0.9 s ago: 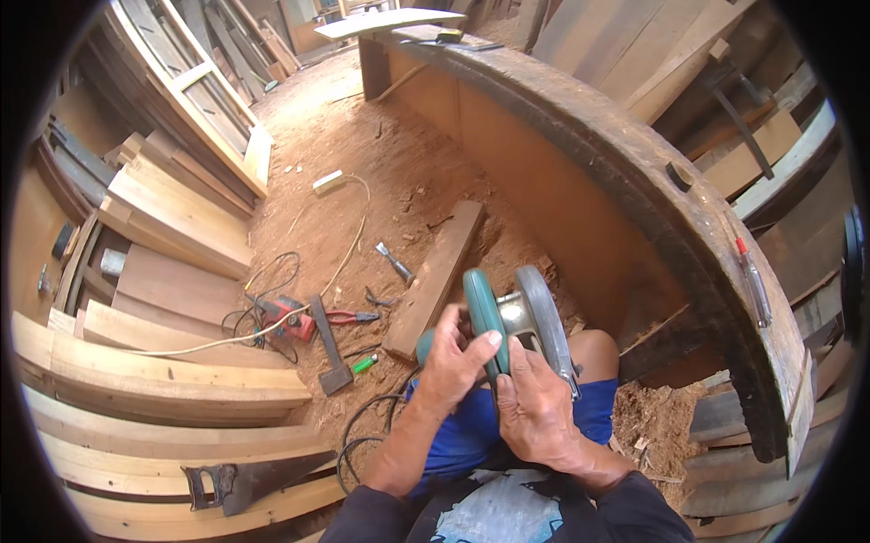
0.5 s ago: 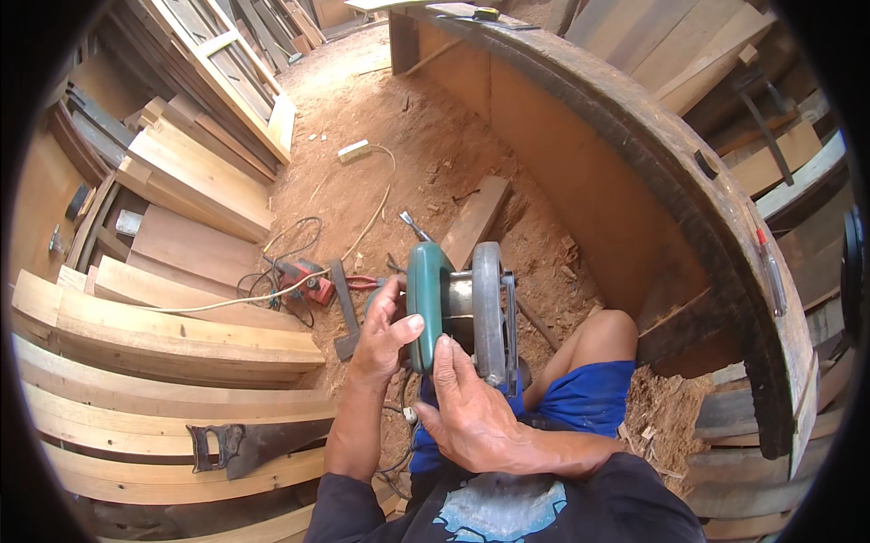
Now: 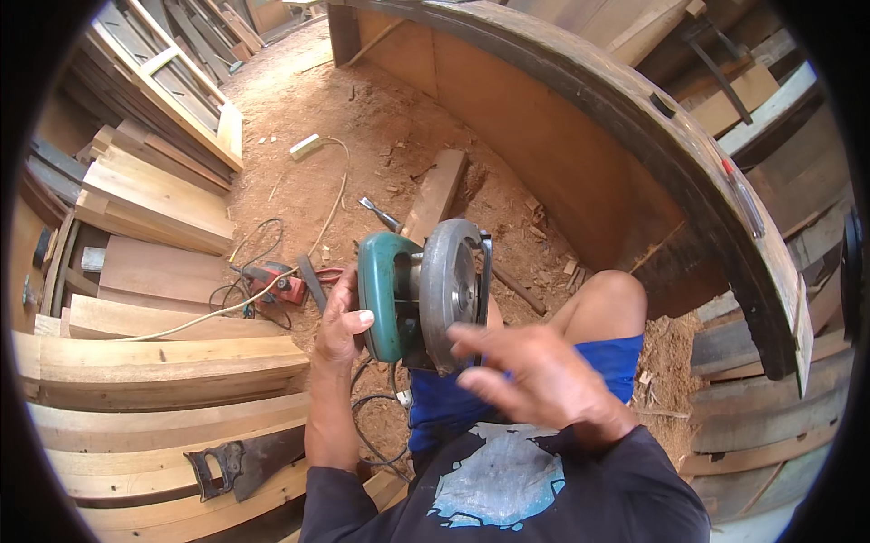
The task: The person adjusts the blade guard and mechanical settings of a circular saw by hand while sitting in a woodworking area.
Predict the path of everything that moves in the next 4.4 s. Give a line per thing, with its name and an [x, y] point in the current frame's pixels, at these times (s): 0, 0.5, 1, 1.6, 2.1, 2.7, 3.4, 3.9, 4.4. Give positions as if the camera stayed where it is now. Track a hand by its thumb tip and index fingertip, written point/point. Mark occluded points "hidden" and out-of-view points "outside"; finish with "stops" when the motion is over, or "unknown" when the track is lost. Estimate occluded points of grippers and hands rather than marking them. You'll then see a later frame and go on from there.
teal circular saw: [415, 296] [439, 291] [425, 287] [431, 279] [437, 288] [438, 282] [445, 278] [447, 277] [450, 261]
left hand: [366, 313]/[378, 257] [395, 279]/[414, 256] [363, 264]/[390, 256] [380, 275]/[402, 265] [397, 290]/[420, 275] [407, 289]/[428, 281] [418, 274]/[440, 262] [426, 311]/[407, 270] [429, 286]/[402, 231]
right hand: [471, 380]/[461, 330] [539, 283]/[541, 243] [509, 205]/[499, 191] [443, 252]/[423, 222] [447, 271]/[439, 237] [456, 268]/[440, 240] [461, 269]/[445, 238] [448, 266]/[420, 242] [465, 231]/[443, 214]

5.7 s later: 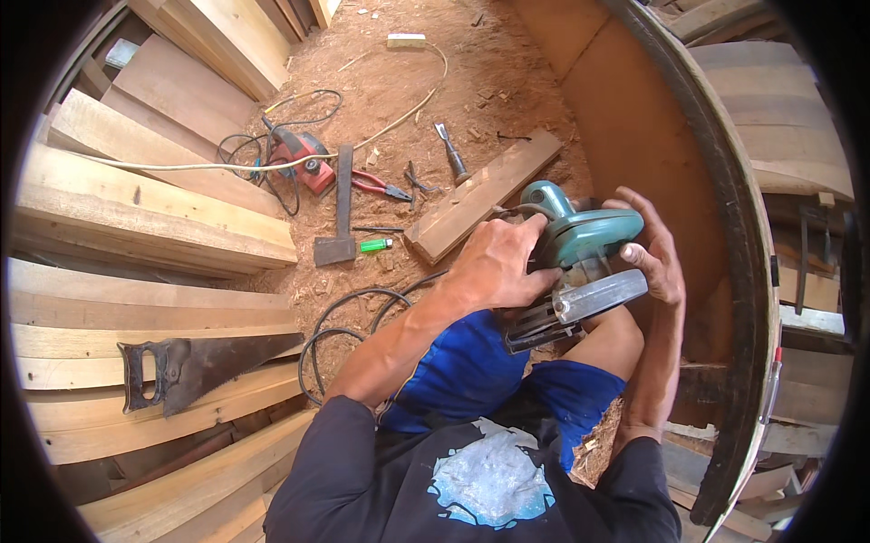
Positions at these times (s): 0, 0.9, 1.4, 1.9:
right hand: [632, 246]/[615, 200] [595, 263]/[589, 233] [596, 268]/[594, 228] [610, 258]/[595, 221]

